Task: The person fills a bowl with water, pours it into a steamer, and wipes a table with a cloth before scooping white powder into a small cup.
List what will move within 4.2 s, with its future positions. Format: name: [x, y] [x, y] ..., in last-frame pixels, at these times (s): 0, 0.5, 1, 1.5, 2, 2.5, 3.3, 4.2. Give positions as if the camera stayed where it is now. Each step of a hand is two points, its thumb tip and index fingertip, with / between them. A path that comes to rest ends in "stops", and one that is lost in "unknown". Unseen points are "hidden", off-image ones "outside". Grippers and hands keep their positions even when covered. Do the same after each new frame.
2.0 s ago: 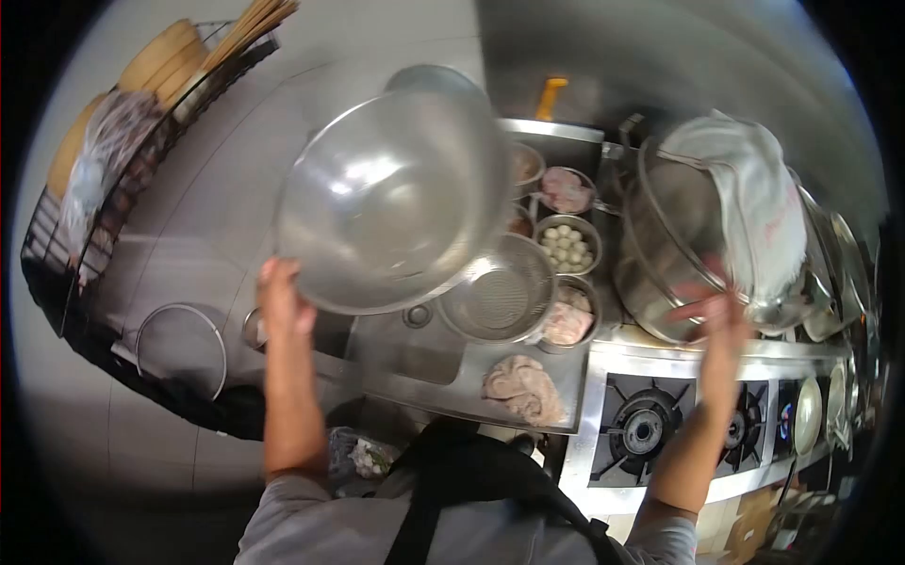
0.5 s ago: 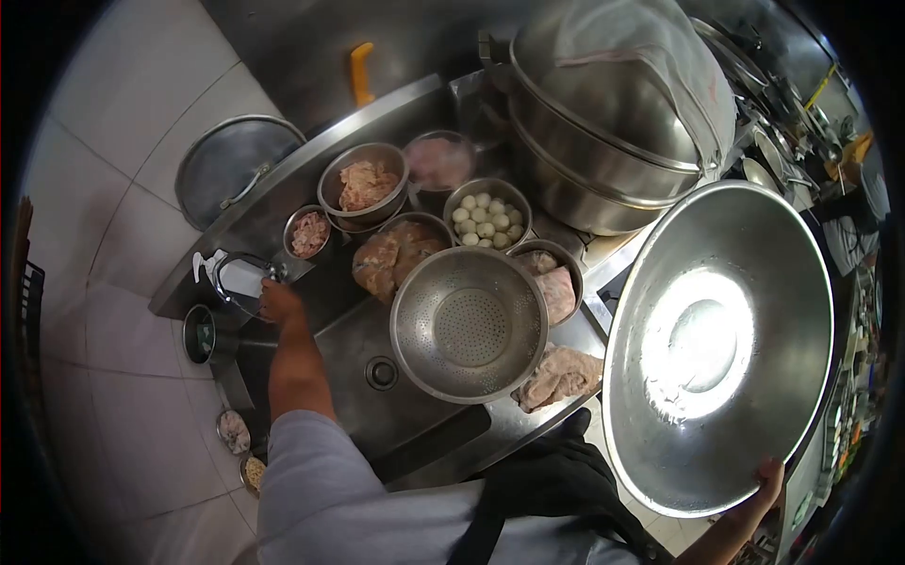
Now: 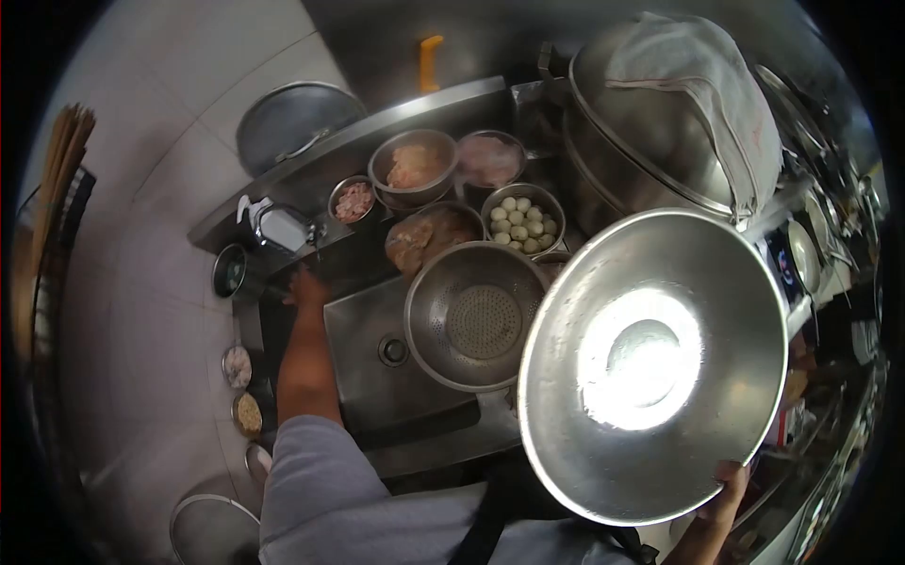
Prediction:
large steel mixing bowl: [652, 366] [604, 424] [529, 520] [515, 420] [511, 373] [517, 320] hidden hidden
left hand: [317, 271]/[301, 260] [412, 476]/[436, 443] [460, 548]/[454, 540] [520, 500]/[523, 499] [526, 489]/[524, 490] [536, 488]/[534, 490] [583, 499]/[580, 500] outside
right hand: [728, 461]/[721, 437] [684, 418]/[668, 412] [582, 492]/[576, 499] [534, 424]/[530, 426] [523, 384]/[522, 384] [511, 333]/[506, 331] [569, 511]/[562, 506] outside/[648, 563]

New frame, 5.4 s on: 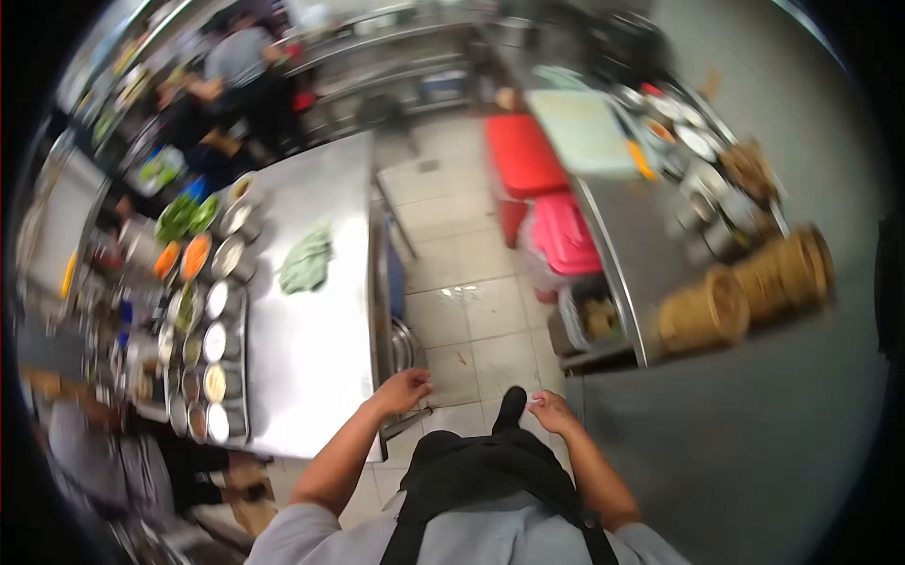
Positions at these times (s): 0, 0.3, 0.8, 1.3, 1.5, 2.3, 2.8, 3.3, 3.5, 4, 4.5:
light green wiping cloth: [305, 261] [305, 261] [306, 253] [327, 232] [309, 235] [290, 266] [280, 340] [335, 450] [301, 385] [301, 326] [291, 329]
left hand: [430, 383]/[425, 373] [426, 333]/[420, 324] [301, 262]/[289, 262] [279, 270]/[272, 267] [262, 332]/[259, 336] [285, 358]/[283, 372] [398, 490]/[398, 489] [438, 537]/[442, 538] [445, 535]/[450, 535] [388, 524]/[391, 526] [364, 499]/[361, 501]
right hand: [525, 403]/[532, 393] [541, 315]/[543, 309] [455, 245]/[458, 243] [329, 240]/[316, 226] [316, 235]/[302, 233] [278, 258]/[273, 258] [302, 343]/[275, 341] [334, 430]/[321, 436] [305, 367]/[294, 370] [313, 323]/[308, 302] [304, 325]/[295, 314]

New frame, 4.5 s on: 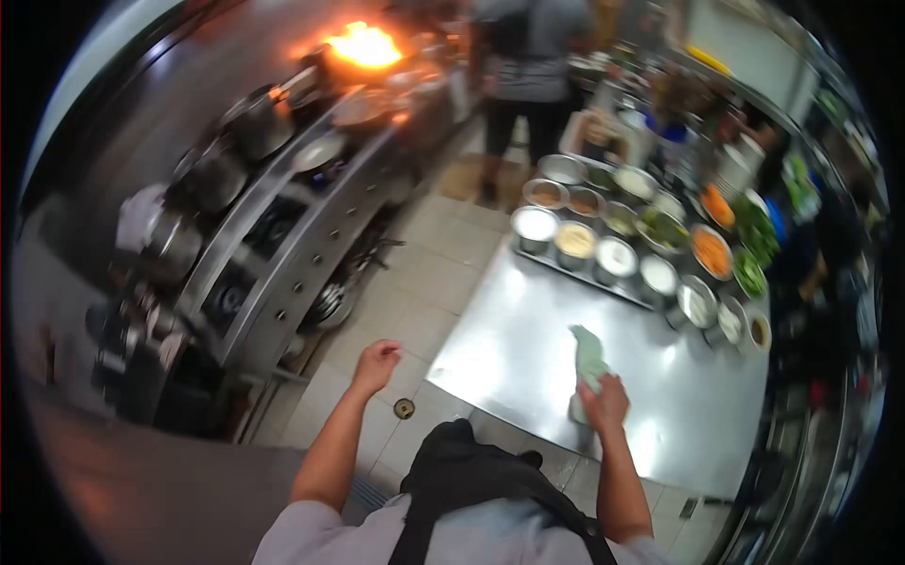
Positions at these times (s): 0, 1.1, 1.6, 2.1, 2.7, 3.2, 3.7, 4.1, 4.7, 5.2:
light green wiping cloth: [588, 366] [588, 369] [590, 367] [594, 368] [616, 456] hidden hidden hidden hidden hidden
small steel cup with handle: [563, 169] [562, 171] [561, 174] [542, 138] [609, 326] [681, 512] outside outside outside hidden
left hand: [398, 348]/[399, 343] [541, 157]/[536, 163] [545, 159]/[542, 163] [525, 117]/[519, 118] [625, 315]/[616, 309] [702, 526]/[707, 522] outside outside unknown
right hand: [583, 385]/[600, 378] [586, 378]/[598, 383] [590, 378]/[597, 385] [592, 381]/[601, 384] [587, 491]/[594, 491] outside unknown

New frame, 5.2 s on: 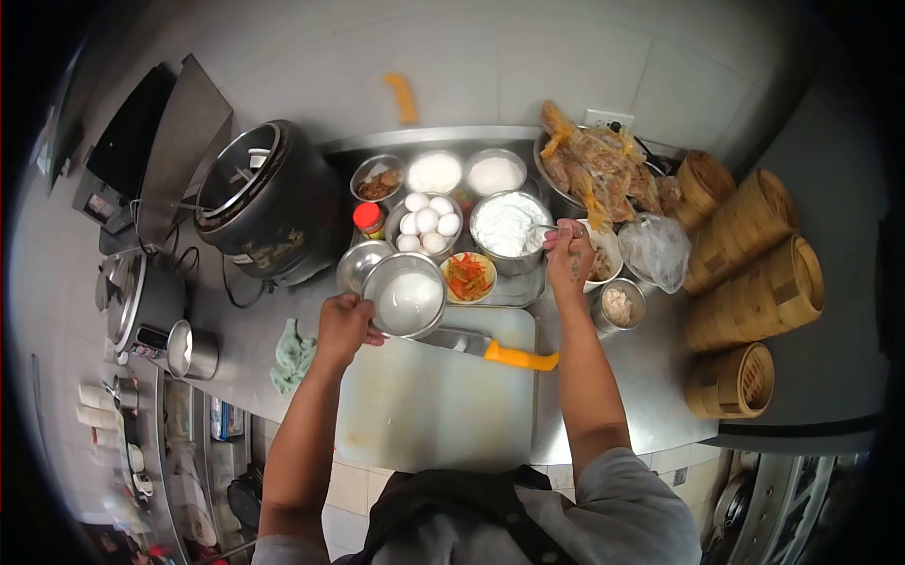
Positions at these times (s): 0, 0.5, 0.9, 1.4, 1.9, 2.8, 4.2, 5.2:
small steel cup with handle: [404, 295] [453, 239] [470, 223] [457, 230] [435, 246] [460, 236] [457, 234] [433, 244]
metal spoon: [542, 227] [554, 211] [528, 193] [537, 200] [533, 238] [520, 201] [548, 204] [525, 221]
left hand: [371, 304]/[371, 312] [423, 237]/[420, 245] [440, 218]/[439, 229] [426, 231]/[427, 240] [408, 249]/[406, 257] [433, 234]/[428, 240] [430, 232]/[428, 241] [408, 247]/[406, 254]
right hand: [564, 219]/[555, 220] [592, 205]/[581, 204] [573, 183]/[561, 181] [571, 223]/[564, 213] [563, 234]/[553, 234] [567, 195]/[554, 193] [593, 204]/[581, 202] [549, 214]/[540, 215]

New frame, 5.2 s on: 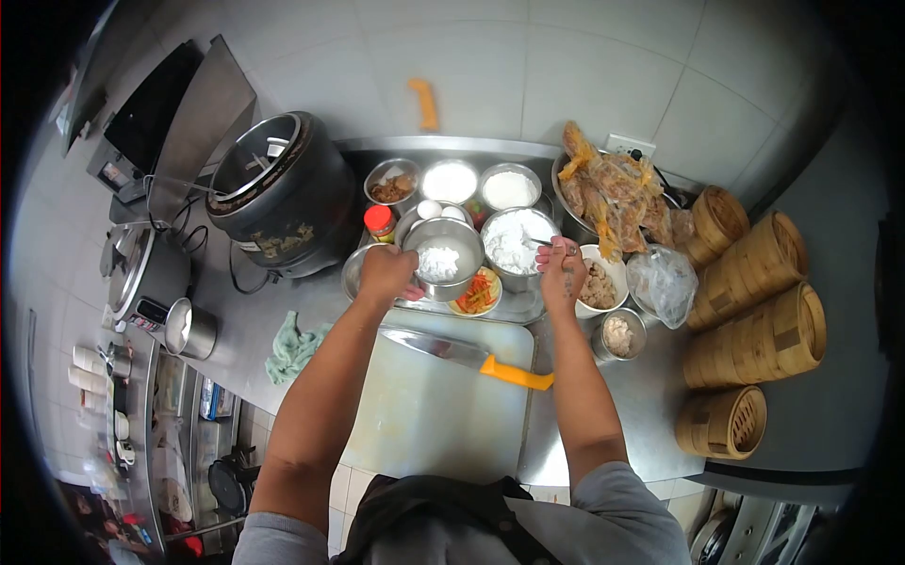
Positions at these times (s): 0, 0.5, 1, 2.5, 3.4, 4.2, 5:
small steel cup with handle: [441, 256] [464, 253] [471, 246] [477, 250] [443, 262] [440, 264] [469, 252]
metal spoon: [536, 242] [555, 229] [525, 218] [542, 225] [531, 237] [521, 264] [502, 254]
left hand: [415, 256]/[413, 262] [435, 247]/[432, 257] [442, 242]/[438, 248] [451, 246]/[445, 252] [415, 262]/[413, 269] [411, 264]/[409, 271] [442, 250]/[439, 257]
right hand: [560, 237]/[551, 238] [597, 229]/[585, 227] [555, 248]/[551, 236] [581, 225]/[571, 218] [539, 251]/[534, 239] [548, 268]/[541, 265] [533, 271]/[530, 255]

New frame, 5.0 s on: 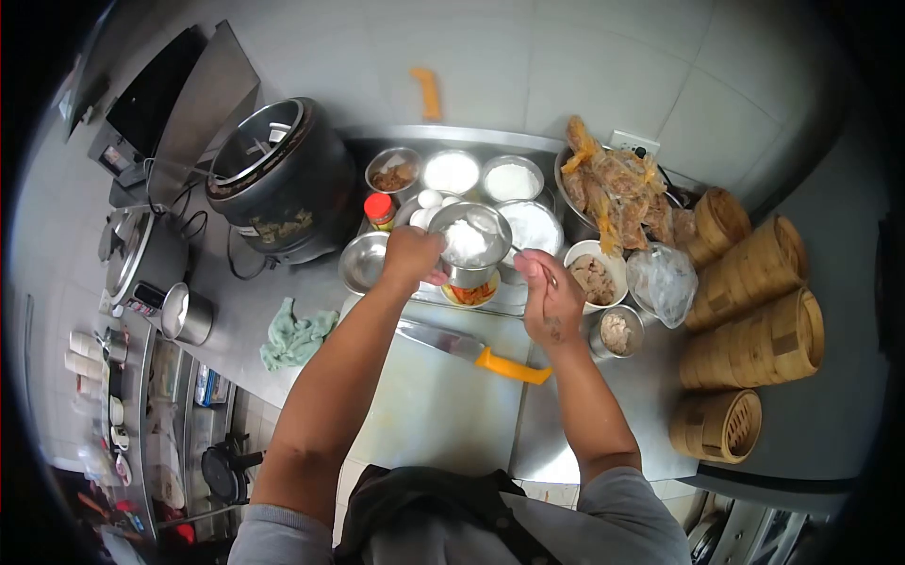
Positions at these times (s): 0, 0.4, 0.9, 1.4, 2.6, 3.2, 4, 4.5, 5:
small steel cup with handle: [468, 242] [441, 246] [447, 253] [466, 252] [451, 252] [467, 248] [447, 255] [441, 257] [438, 260]
metal spoon: [502, 244] [541, 253] [540, 258] [555, 216] [543, 241] [495, 243] [539, 235] [513, 224] [540, 232]
left hand: [441, 239]/[438, 246] [415, 246]/[411, 253] [419, 252]/[415, 259] [438, 248]/[433, 254] [424, 249]/[418, 256] [439, 244]/[435, 251] [419, 256]/[416, 262] [413, 259]/[410, 265] [410, 262]/[407, 268]
right hand: [532, 262]/[530, 247] [574, 253]/[565, 251] [583, 248]/[570, 248] [602, 210]/[588, 209] [576, 239]/[567, 236] [523, 255]/[521, 241] [548, 242]/[545, 229] [525, 234]/[519, 223] [557, 244]/[552, 236]

